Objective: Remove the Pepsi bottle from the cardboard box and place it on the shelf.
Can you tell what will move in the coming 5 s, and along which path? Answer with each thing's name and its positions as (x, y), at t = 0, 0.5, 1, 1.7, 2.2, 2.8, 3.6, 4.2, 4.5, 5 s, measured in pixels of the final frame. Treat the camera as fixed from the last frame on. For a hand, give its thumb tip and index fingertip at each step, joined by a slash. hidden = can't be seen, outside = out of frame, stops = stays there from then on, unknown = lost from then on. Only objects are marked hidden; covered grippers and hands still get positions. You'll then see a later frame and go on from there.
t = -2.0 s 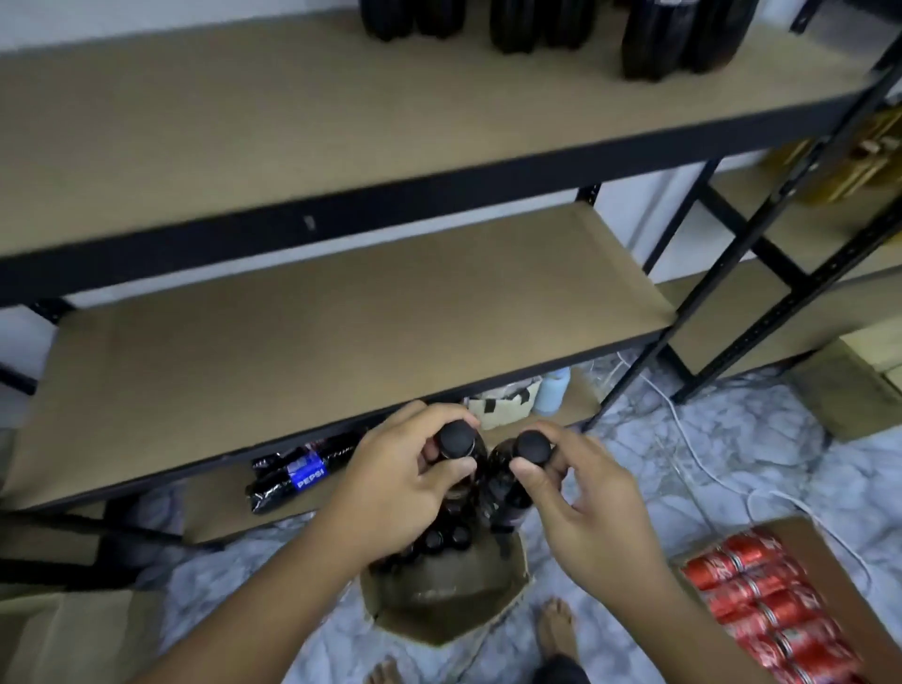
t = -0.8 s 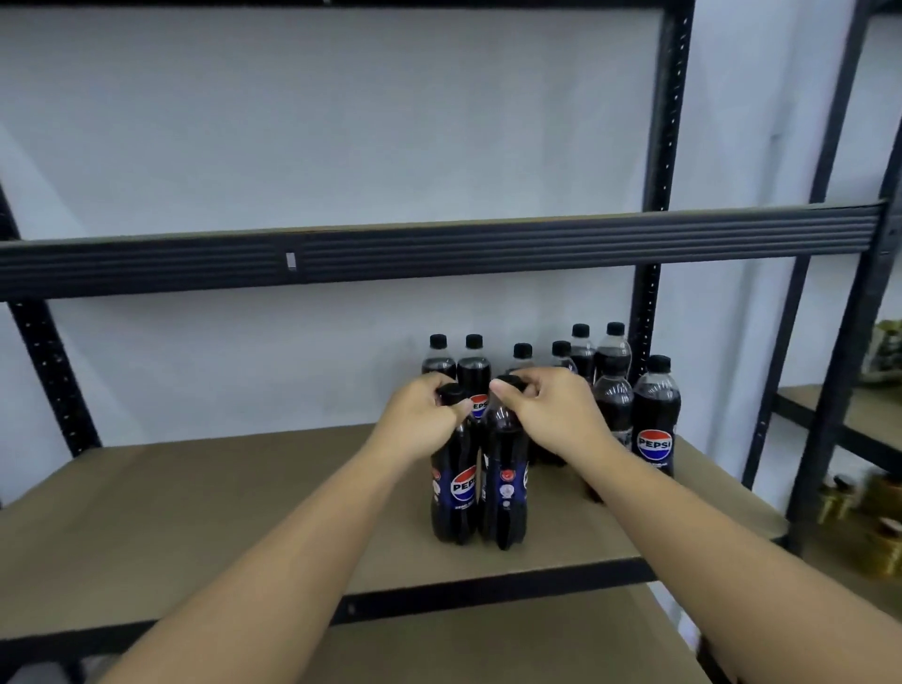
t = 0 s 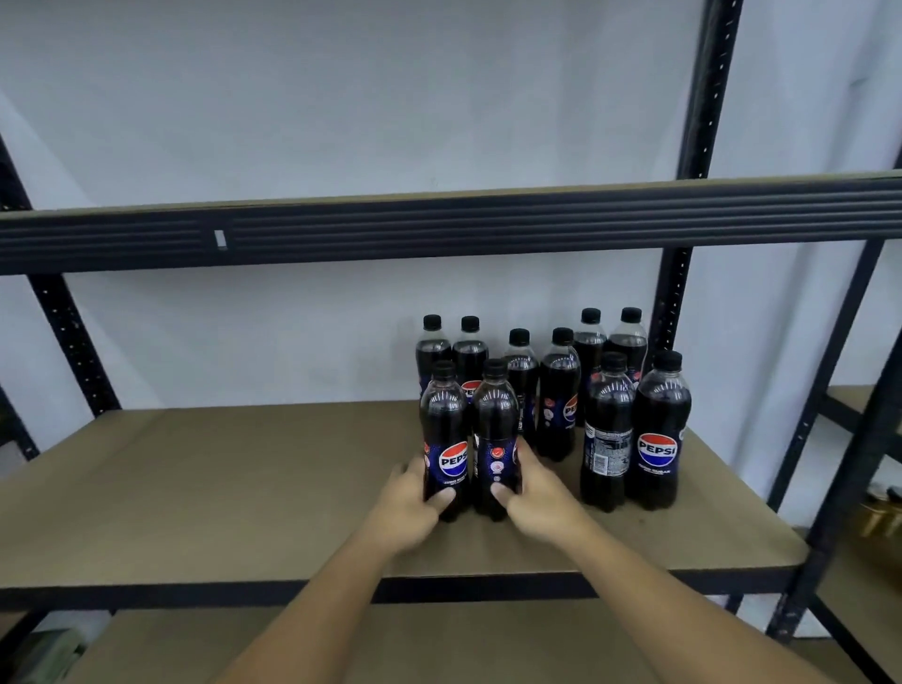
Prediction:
Pepsi bottle with black cap: (445, 444) (453, 433) (478, 425) stops
Pepsi bottle with black cap: (495, 443) (500, 433) (522, 434) stops
Pepsi bottle with black cap: hidden hidden hidden hidden outside outside outside (175, 669) (212, 517) (270, 440)
Pepsi bottle with black cap: hidden hidden hidden hidden outside outside outside (265, 647) (279, 502) (316, 438)
left hand: (452, 490)/(438, 457) (446, 495)/(435, 472) (418, 563)/(416, 527) outside outside outside outside (211, 575)/(203, 561) (230, 430)/(228, 420) (284, 370)/(290, 362)
right hand: (493, 480)/(500, 432) (496, 488)/(515, 462) (453, 573)/(469, 554) outside outside outside outside (260, 551)/(273, 536) (269, 408)/(284, 407) (312, 368)/(328, 364)

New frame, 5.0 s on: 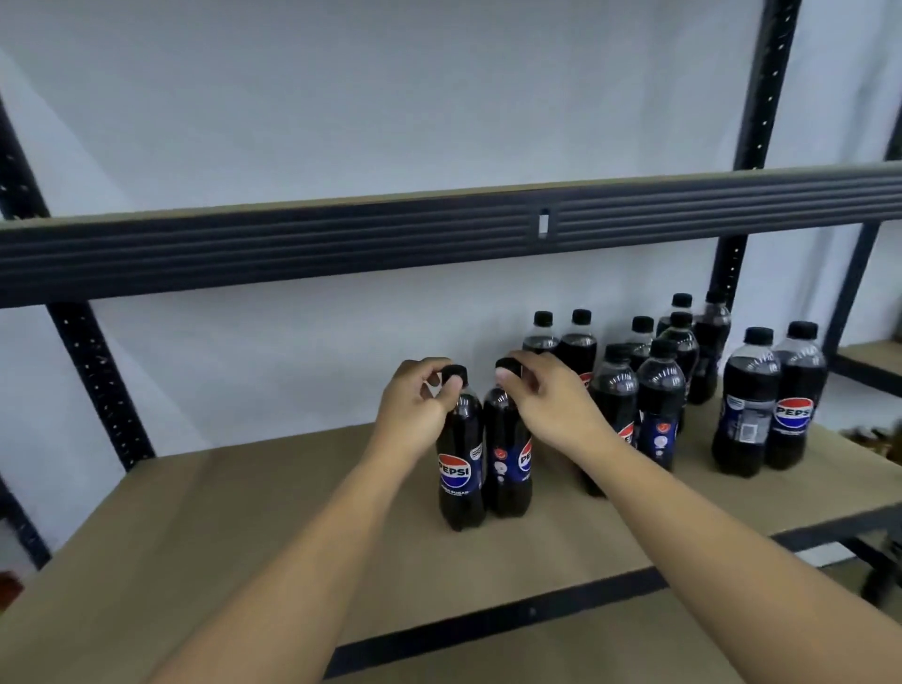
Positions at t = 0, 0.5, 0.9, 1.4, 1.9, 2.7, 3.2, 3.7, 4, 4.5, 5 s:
Pepsi bottle with black cap: (459, 454) (451, 444) (450, 430) (435, 390) (452, 394) stops
Pepsi bottle with black cap: (509, 444) (506, 435) (500, 421) (478, 389) (491, 377) stops
left hand: (457, 378)/(461, 368) (475, 453)/(455, 411) (467, 490)/(453, 464) (436, 449)/(433, 429) (468, 512)/(448, 496) outside outside outside outside outside outside
right hand: (498, 370)/(500, 366) (504, 472)/(515, 421) (502, 484)/(508, 441) (477, 447)/(488, 429) (511, 508)/(510, 471) outside/(569, 669) outside outside outside outside outside

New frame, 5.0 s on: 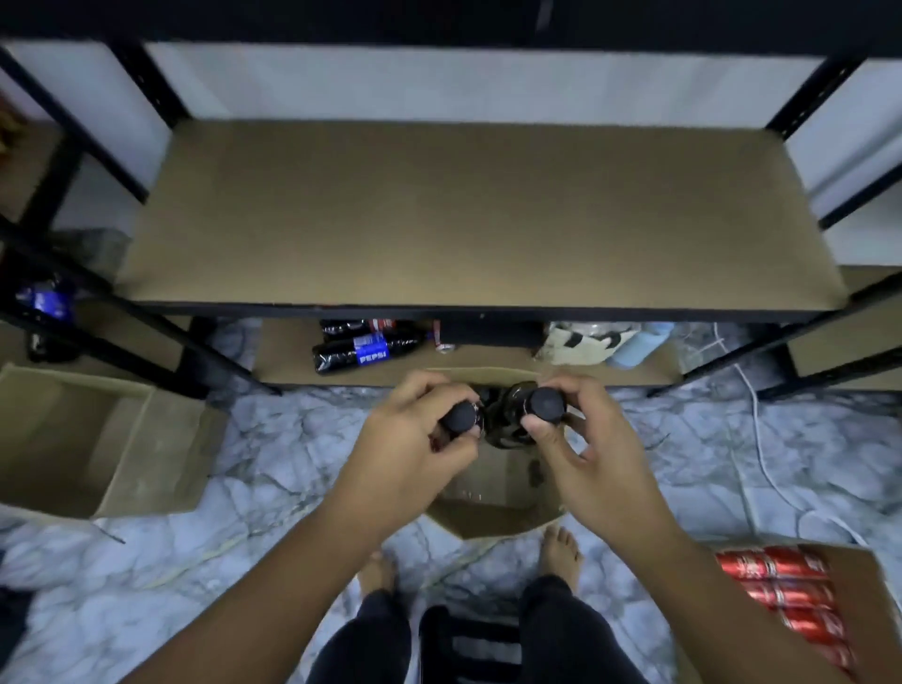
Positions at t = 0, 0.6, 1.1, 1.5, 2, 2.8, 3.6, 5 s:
Pepsi bottle with black cap: (462, 417) hidden hidden outside outside outside stops
Pepsi bottle with black cap: (524, 412) hidden hidden outside outside outside stops

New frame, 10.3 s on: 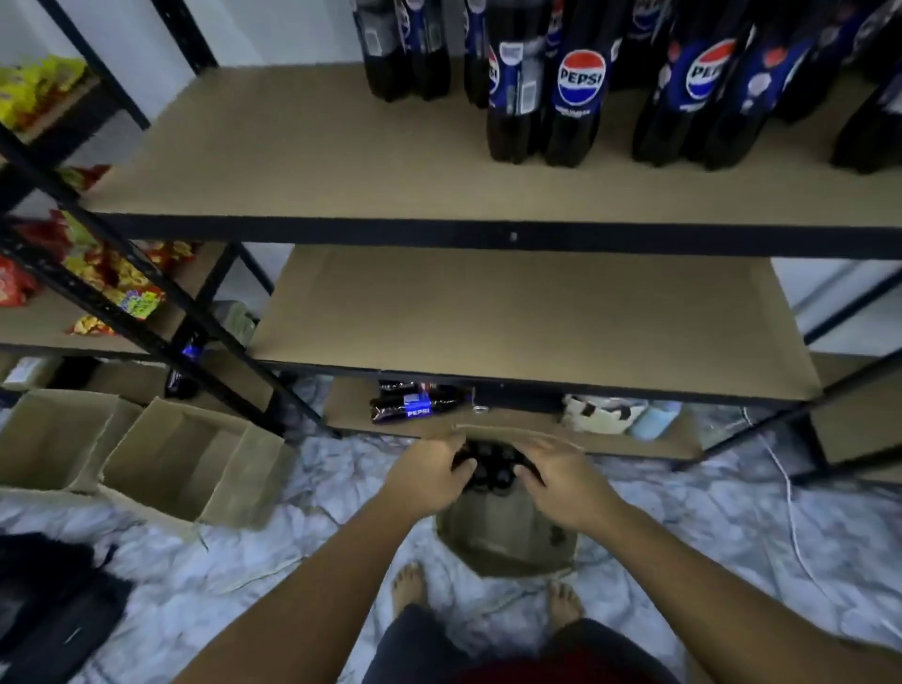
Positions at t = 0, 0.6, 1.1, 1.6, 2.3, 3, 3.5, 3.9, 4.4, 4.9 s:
Pepsi bottle with black cap: hidden (480, 469) (483, 479) (484, 492) (402, 306) (339, 69) (367, 60) (370, 59) (362, 45) (362, 45)
Pepsi bottle with black cap: hidden (501, 473) (501, 484) (517, 493) (475, 298) (399, 61) (410, 53) (412, 54) (414, 47) (414, 47)
left hand: (470, 459)/(460, 452) (483, 478)/(477, 463) (487, 485)/(487, 477) (491, 504)/(491, 488) (415, 251)/(414, 224) outside outside outside (366, 182)/(367, 123) (432, 437)/(434, 399)
right hand: (516, 462)/(511, 437) (507, 490)/(509, 482) (503, 492)/(504, 484) (514, 497)/(519, 484) (470, 230)/(482, 211) outside outside outside (410, 165)/(428, 105) (477, 446)/(492, 406)

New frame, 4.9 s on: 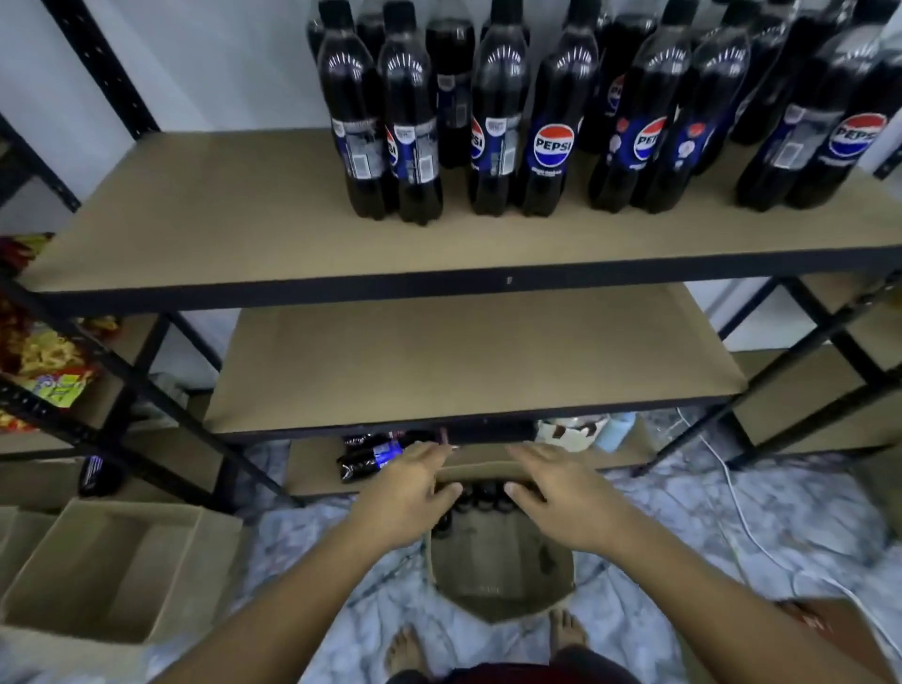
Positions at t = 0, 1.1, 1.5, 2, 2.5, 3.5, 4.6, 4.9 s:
Pepsi bottle with black cap: (510, 491) (510, 491) (509, 505) (493, 567) (491, 547) (380, 319) (182, 84) (192, 81)
Pepsi bottle with black cap: (532, 493) (532, 493) (528, 505) (511, 564) (518, 543) (467, 305) (234, 91) (243, 88)
left hand: (459, 481)/(449, 443) (516, 506)/(508, 480) (516, 513)/(512, 503) (494, 571)/(493, 557) (500, 556)/(494, 539) (371, 253)/(373, 208) outside outside
right hand: (508, 481)/(509, 439) (532, 514)/(541, 491) (527, 514)/(530, 504) (510, 570)/(511, 557) (520, 554)/(520, 539) (441, 222)/(441, 211) outside outside

